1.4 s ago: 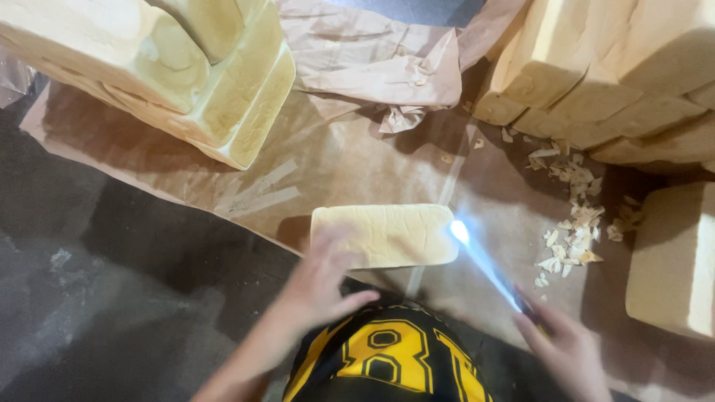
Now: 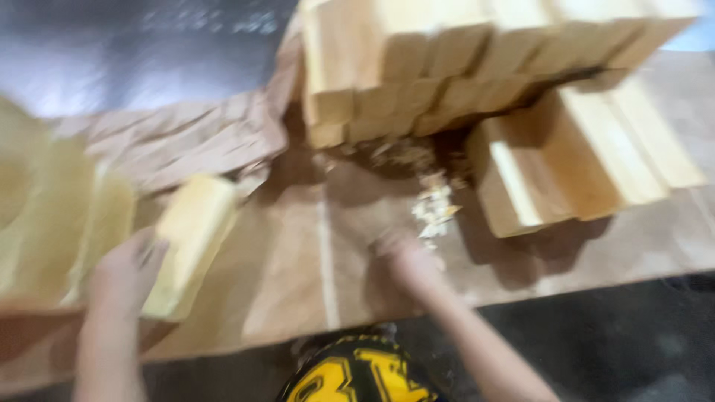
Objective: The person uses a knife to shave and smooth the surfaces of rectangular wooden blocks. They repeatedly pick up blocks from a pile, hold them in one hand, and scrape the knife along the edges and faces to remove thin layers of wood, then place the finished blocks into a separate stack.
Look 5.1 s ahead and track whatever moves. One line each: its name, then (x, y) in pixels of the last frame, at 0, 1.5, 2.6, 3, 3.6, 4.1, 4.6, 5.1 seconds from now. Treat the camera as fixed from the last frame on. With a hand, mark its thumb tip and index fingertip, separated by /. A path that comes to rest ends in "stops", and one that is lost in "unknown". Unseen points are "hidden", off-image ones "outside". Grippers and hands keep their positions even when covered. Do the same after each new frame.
knife with yellow and green handle: hidden (391, 248) (414, 275) (421, 274) (417, 245) (415, 212) (348, 287) (398, 254)
yellowish wooden block: (190, 246) (141, 267) stops
pale wooden block: (598, 151) (310, 274) (349, 266) (340, 265) (286, 288) (289, 273) (319, 248) (338, 262)
left hand: (180, 247)/(161, 231) (341, 314)/(339, 247) (340, 319)/(294, 252) (333, 313)/(289, 247) (284, 331)/(249, 271) (294, 320)/(258, 249) (314, 301)/(272, 236) (332, 315)/(283, 249)
right hand: (401, 249)/(403, 250) (415, 274)/(411, 250) (448, 293)/(436, 272) (442, 286)/(432, 269) (410, 249)/(401, 241) (423, 246)/(412, 219) (388, 303)/(366, 281) (410, 265)/(398, 244)

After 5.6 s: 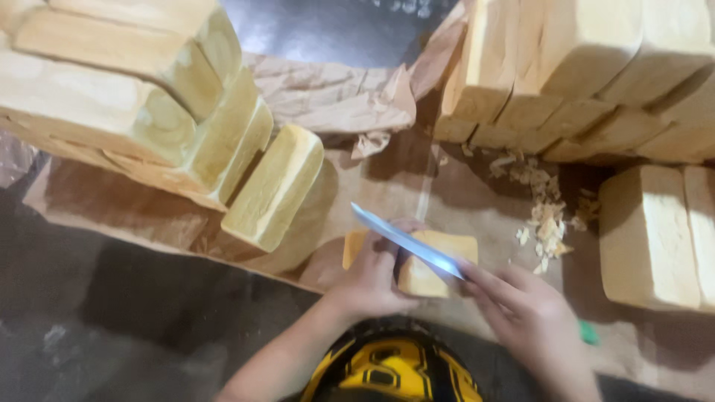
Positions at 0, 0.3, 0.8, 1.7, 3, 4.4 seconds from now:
knife with yellow and green handle: (449, 266) (488, 298) (506, 290) (514, 286) (451, 265) hidden
pale wooden block: (430, 265) (431, 256) (424, 245) (376, 247) (369, 242) (359, 199)
left hand: (431, 304)/(417, 227) (433, 298)/(413, 222) (423, 288)/(404, 215) (378, 294)/(373, 239) (407, 262)/(387, 214) (355, 238)/(354, 173)
right hand: (484, 302)/(476, 272) (520, 327)/(517, 303) (512, 307)/(513, 285) (507, 274)/(502, 261) (466, 289)/(461, 263) (478, 291)/(474, 279)

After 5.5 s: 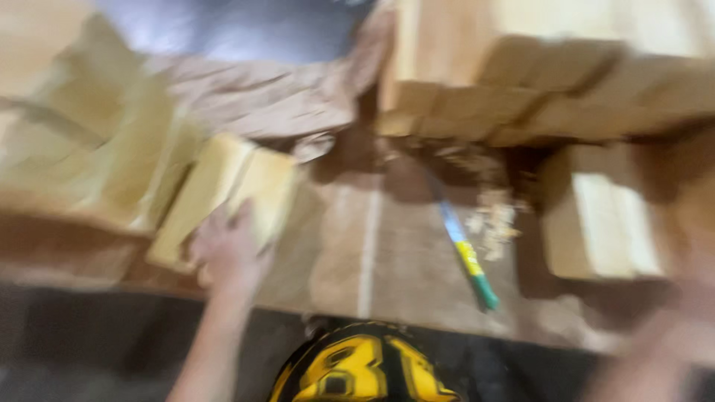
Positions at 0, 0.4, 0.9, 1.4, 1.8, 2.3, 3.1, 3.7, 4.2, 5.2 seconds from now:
knife with yellow and green handle: (456, 232) (456, 232) (463, 248) (481, 254) (412, 291) (414, 275) (419, 253) (398, 253) (447, 220) (444, 269)
pale wooden block: (259, 201) (234, 197) (234, 210) stops
pale wooden block: hidden hidden (358, 259) (383, 265) (380, 263) (382, 274) (373, 250) (381, 269) (331, 258) (324, 255)
left hand: (272, 248)/(246, 206) (253, 219)/(215, 174) (384, 314)/(406, 241) (365, 304)/(352, 225) (363, 304)/(346, 224) (372, 319)/(369, 241) (361, 302)/(341, 227) (398, 310)/(389, 234) (370, 287)/(361, 217) (330, 299)/(300, 207)
right hand: (513, 259)/(523, 241) (436, 262)/(446, 232) (445, 270)/(455, 244) (489, 297)/(488, 263) (445, 327)/(436, 302) (448, 316)/(438, 292) (452, 295)/(449, 274) (402, 281)/(406, 259) (442, 250)/(435, 243) (460, 306)/(451, 276)

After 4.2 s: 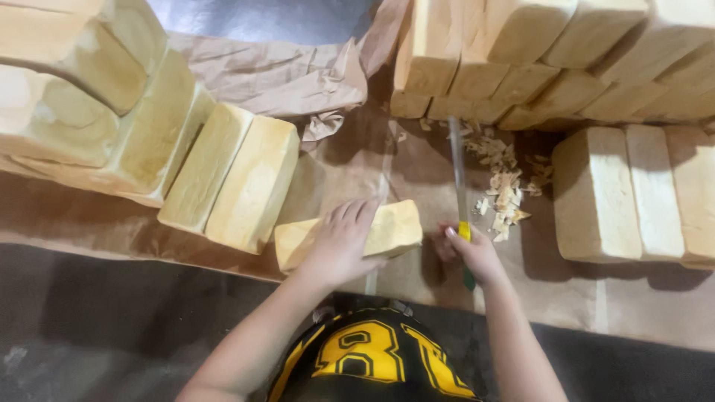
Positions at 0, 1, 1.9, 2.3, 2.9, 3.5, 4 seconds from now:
knife with yellow and green handle: (461, 207) (452, 254) (516, 230) (489, 223) (393, 252) (457, 237) (443, 205)
pale wooden block: (350, 236) (345, 229) (388, 234) (379, 220) (371, 223) (372, 225) (366, 221)
left hand: (388, 264)/(379, 195) (352, 271)/(322, 183) (404, 240)/(410, 164) (342, 274)/(327, 204) (339, 261)/(316, 220) (326, 253)/(309, 230) (335, 260)/(310, 215)
right hand: (457, 234)/(450, 227) (478, 283)/(469, 253) (520, 266)/(524, 241) (482, 258)/(479, 242) (415, 275)/(408, 249) (449, 258)/(457, 258) (434, 217)/(436, 212)

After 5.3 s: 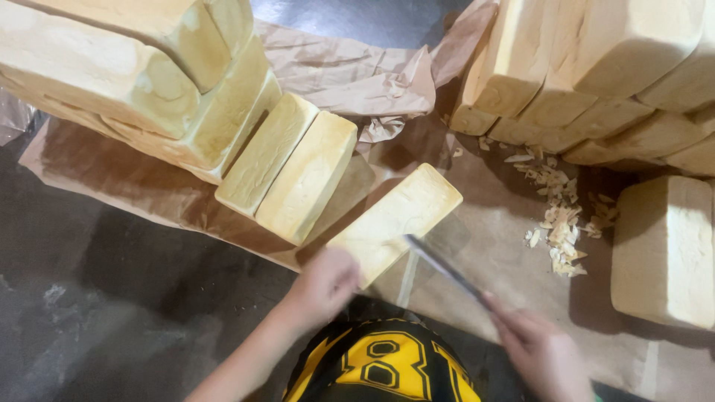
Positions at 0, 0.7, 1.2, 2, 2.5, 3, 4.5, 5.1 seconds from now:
knife with yellow and green handle: (469, 288) (482, 293) (415, 287) (473, 263) (466, 282) (478, 280) (589, 268) hidden
pale wooden block: (394, 224) (397, 217) (394, 221) (397, 218) (383, 214) (387, 214) (390, 207) (374, 214)
left hand: (363, 277)/(352, 278) (420, 279)/(409, 232) (343, 291)/(323, 252) (381, 290)/(350, 224) (396, 260)/(388, 221) (418, 266)/(410, 218) (433, 296)/(408, 205) (349, 199)/(365, 203)
right hand: (492, 321)/(487, 289) (500, 328)/(491, 294) (454, 316)/(444, 287) (504, 302)/(504, 279) (499, 311)/(495, 284) (499, 314)/(494, 285) (568, 302)/(577, 284) (496, 302)/(486, 284)

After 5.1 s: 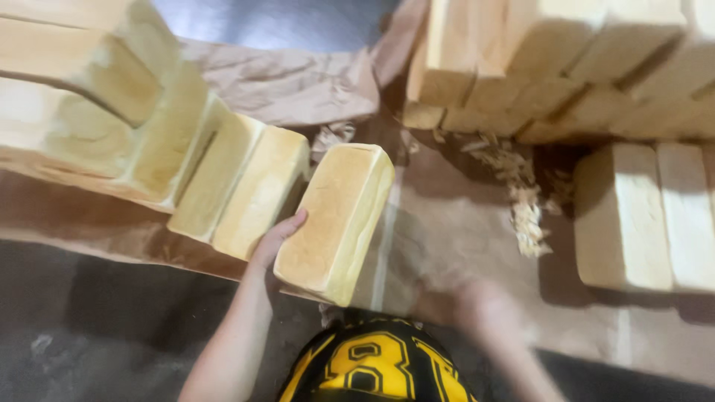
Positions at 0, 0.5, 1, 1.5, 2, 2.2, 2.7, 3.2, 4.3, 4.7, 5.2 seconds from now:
knife with yellow and green handle: hidden hidden hidden (436, 267) (436, 267) (436, 267) (464, 242) (464, 320) (440, 277) (484, 307) (460, 298)
pale wooden block: (334, 222) (239, 183) (310, 223) (299, 220) (301, 207) stops
pale wooden block: (553, 40) (553, 40) (553, 40) (553, 40) outside (433, 149) (405, 268) (435, 277) (428, 279) (425, 271) (407, 264)
left hand: (301, 211)/(321, 213) (191, 202)/(221, 187) (307, 243)/(280, 191) (320, 248)/(336, 204) (347, 258)/(357, 219) (402, 291)/(379, 247) (394, 310)/(391, 219) (420, 320)/(417, 228) (426, 334)/(413, 239) (418, 322)/(404, 233) (400, 313)/(384, 230)
right hand: (459, 292)/(448, 276) (412, 283)/(398, 269) (399, 243)/(403, 242) (480, 209)/(491, 184) (471, 69)/(490, 32) (448, 215)/(480, 191) (465, 272)/(478, 247) (494, 348)/(479, 310) (477, 313)/(474, 281) (513, 348)/(514, 321) (502, 342)/(502, 317)

